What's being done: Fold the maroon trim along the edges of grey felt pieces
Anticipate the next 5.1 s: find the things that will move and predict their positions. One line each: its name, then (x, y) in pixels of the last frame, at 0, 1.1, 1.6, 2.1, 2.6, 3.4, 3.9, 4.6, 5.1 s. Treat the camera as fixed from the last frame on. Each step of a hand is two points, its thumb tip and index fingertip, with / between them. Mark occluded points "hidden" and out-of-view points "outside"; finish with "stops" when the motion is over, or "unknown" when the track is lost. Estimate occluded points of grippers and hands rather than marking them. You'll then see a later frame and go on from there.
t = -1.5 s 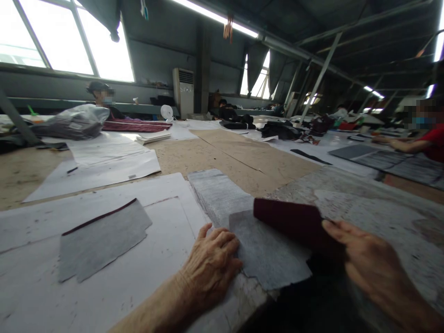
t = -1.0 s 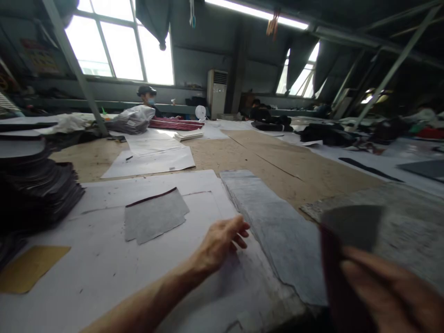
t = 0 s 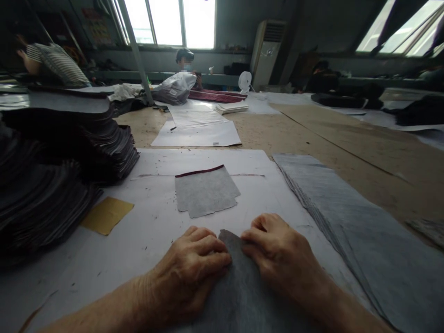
grey felt piece with maroon trim: (239, 287) (233, 280) (233, 288) (262, 293) (264, 295) (273, 302) (292, 300) (304, 307) (305, 310)
left hand: (220, 263)/(238, 263) (218, 243)/(233, 239) (213, 227)/(232, 228) (229, 254)/(251, 246) (229, 250)/(244, 253) (265, 260)/(282, 269) (282, 261)/(311, 254) (301, 277)/(328, 274) (292, 278)/(322, 272)
right hand: (251, 242)/(240, 242) (254, 252)/(239, 238) (254, 253)/(238, 240) (285, 254)/(268, 245) (298, 268)/(277, 258) (301, 268)/(280, 263) (330, 271)/(318, 258) (367, 305)/(326, 279) (364, 305)/(318, 272)

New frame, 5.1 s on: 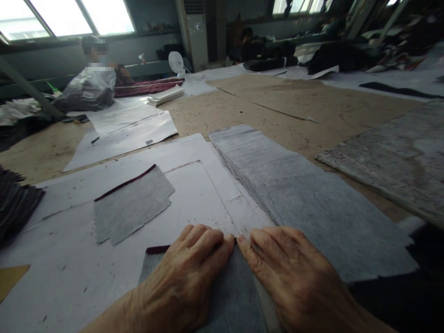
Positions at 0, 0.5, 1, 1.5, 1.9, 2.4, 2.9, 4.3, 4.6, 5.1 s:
grey felt piece with maroon trim: (219, 296) (193, 299) (183, 320) (170, 299) (177, 323) (179, 317) (158, 265) (145, 196) (135, 211) (159, 244)
grey felt piece with maroon trim: (132, 204) (132, 204) (132, 204) (132, 204) (132, 204) (132, 204) (132, 204) (132, 204) (126, 174) (152, 198)
left hand: (212, 265)/(238, 243) (137, 273)/(166, 247) (132, 275)/(158, 254) (129, 271)/(148, 250) (134, 274)/(158, 263) (133, 275)/(158, 261) (128, 272)/(125, 266) (102, 207)/(98, 187) (99, 207)/(90, 185) (117, 213)/(126, 197)
right hand: (266, 262)/(238, 243) (273, 260)/(240, 246) (228, 246)/(226, 250) (213, 251)/(223, 264) (226, 250)/(204, 242) (234, 252)/(219, 245) unknown

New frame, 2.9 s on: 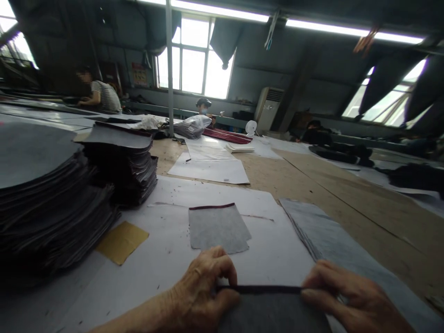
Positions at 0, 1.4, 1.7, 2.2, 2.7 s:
grey felt piece with maroon trim: (267, 312) (221, 226) (219, 237) (235, 284) (230, 282)
grey felt piece with maroon trim: (218, 228) (218, 228) (222, 204) (235, 235) hidden
left hand: (230, 298)/(234, 291) (196, 219)/(197, 201) (198, 219)/(198, 199) (212, 233)/(218, 223) (210, 238)/(219, 231)

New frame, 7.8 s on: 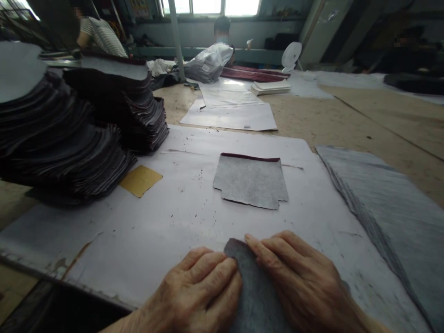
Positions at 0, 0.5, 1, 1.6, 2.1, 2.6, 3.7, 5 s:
grey felt piece with maroon trim: (255, 294) (257, 290) (252, 291) (264, 295) (270, 300) (274, 304) outside outside
left hand: (229, 291)/(247, 276) (228, 290)/(241, 279) (220, 285)/(236, 274) (230, 280)/(244, 246) (231, 272)/(252, 253) (246, 282)/(271, 254) (306, 281)/(345, 301) (356, 327)/(359, 297)
right hand: (273, 263)/(244, 244) (265, 263)/(237, 241) (261, 266)/(234, 244) (303, 266)/(276, 251) (325, 294)/(290, 266) (314, 299)/(283, 277) (384, 325)/(343, 290) unknown

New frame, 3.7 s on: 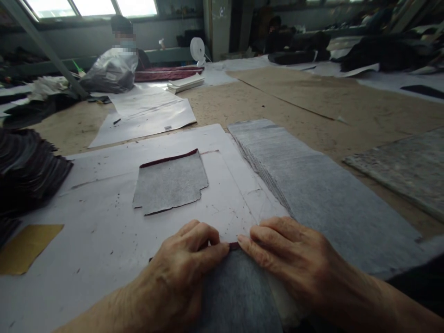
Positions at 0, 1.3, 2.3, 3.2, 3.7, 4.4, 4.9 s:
grey felt piece with maroon trim: (229, 294) (244, 292) (212, 306) (207, 268) (218, 266) stops
left hand: (207, 257)/(239, 254) (240, 274)/(253, 242) (168, 273)/(194, 253) (157, 237)/(158, 248) (203, 219)/(219, 212) (207, 222)/(221, 216) (205, 216)/(217, 218)

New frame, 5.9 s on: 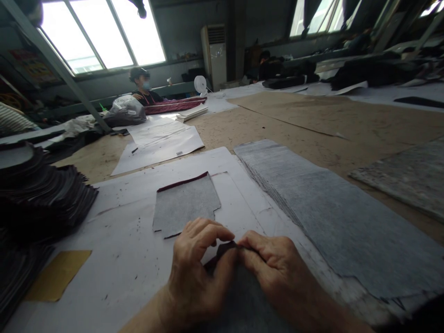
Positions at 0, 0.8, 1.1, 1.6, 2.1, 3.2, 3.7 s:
grey felt piece with maroon trim: (239, 298) (229, 296) (227, 297) (233, 298) (238, 297) (246, 299) (241, 302)
left hand: (228, 245)/(233, 240) (226, 232)/(232, 246) (232, 241)/(237, 249) (238, 244)/(232, 255) (238, 240)/(232, 256) (236, 248)/(233, 262) (232, 257)/(232, 269)
right hand: (241, 247)/(236, 261) (242, 250)/(242, 267) (242, 250)/(238, 262) (241, 250)/(248, 271) (245, 251)/(255, 271) (245, 239)/(247, 255) (240, 245)/(246, 264)

